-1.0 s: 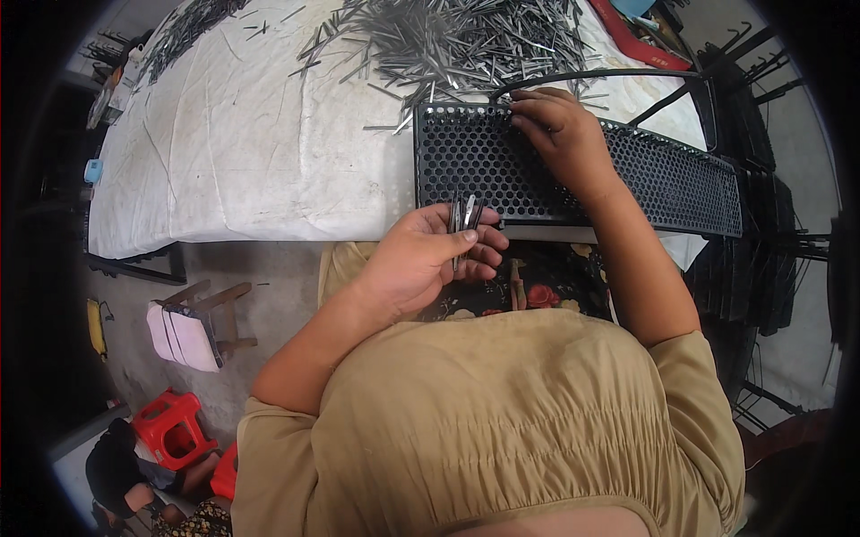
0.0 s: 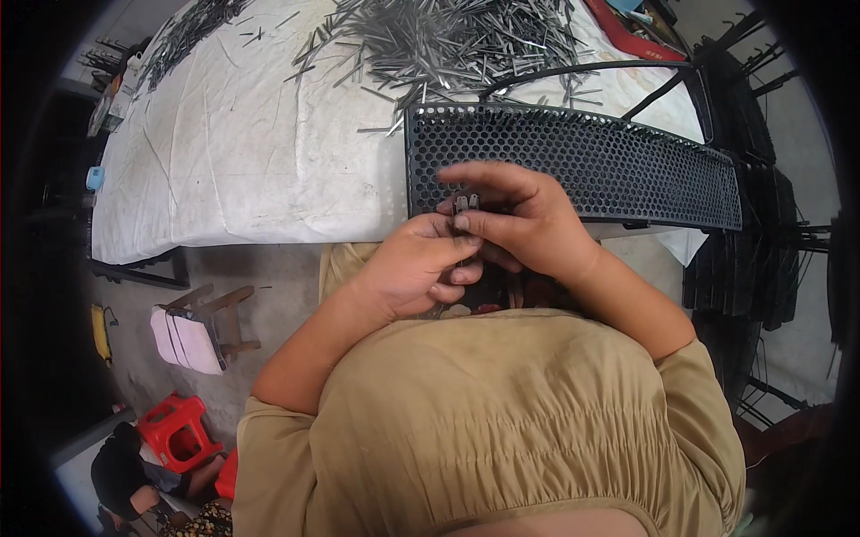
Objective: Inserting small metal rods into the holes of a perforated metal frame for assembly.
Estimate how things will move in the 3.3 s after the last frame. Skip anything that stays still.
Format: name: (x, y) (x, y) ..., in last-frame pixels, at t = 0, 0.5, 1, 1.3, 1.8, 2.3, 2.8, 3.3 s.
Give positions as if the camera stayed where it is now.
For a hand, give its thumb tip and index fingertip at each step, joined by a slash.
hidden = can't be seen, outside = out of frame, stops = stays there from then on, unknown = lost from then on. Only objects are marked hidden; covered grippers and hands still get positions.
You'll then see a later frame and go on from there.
bunch of small flat metal rods: (465, 212) (543, 114) (537, 112) (536, 112) hidden hidden hidden hidden
left hand: (479, 234)/(496, 237) (461, 227)/(462, 186) (450, 238)/(466, 187) (447, 238)/(465, 188) unknown
right hand: (465, 214)/(454, 198) (553, 109)/(554, 93) (542, 110)/(542, 90) (542, 108)/(542, 87) (547, 109)/(546, 87) (553, 107)/(552, 87) (562, 106)/(562, 88) (559, 111)/(553, 94)

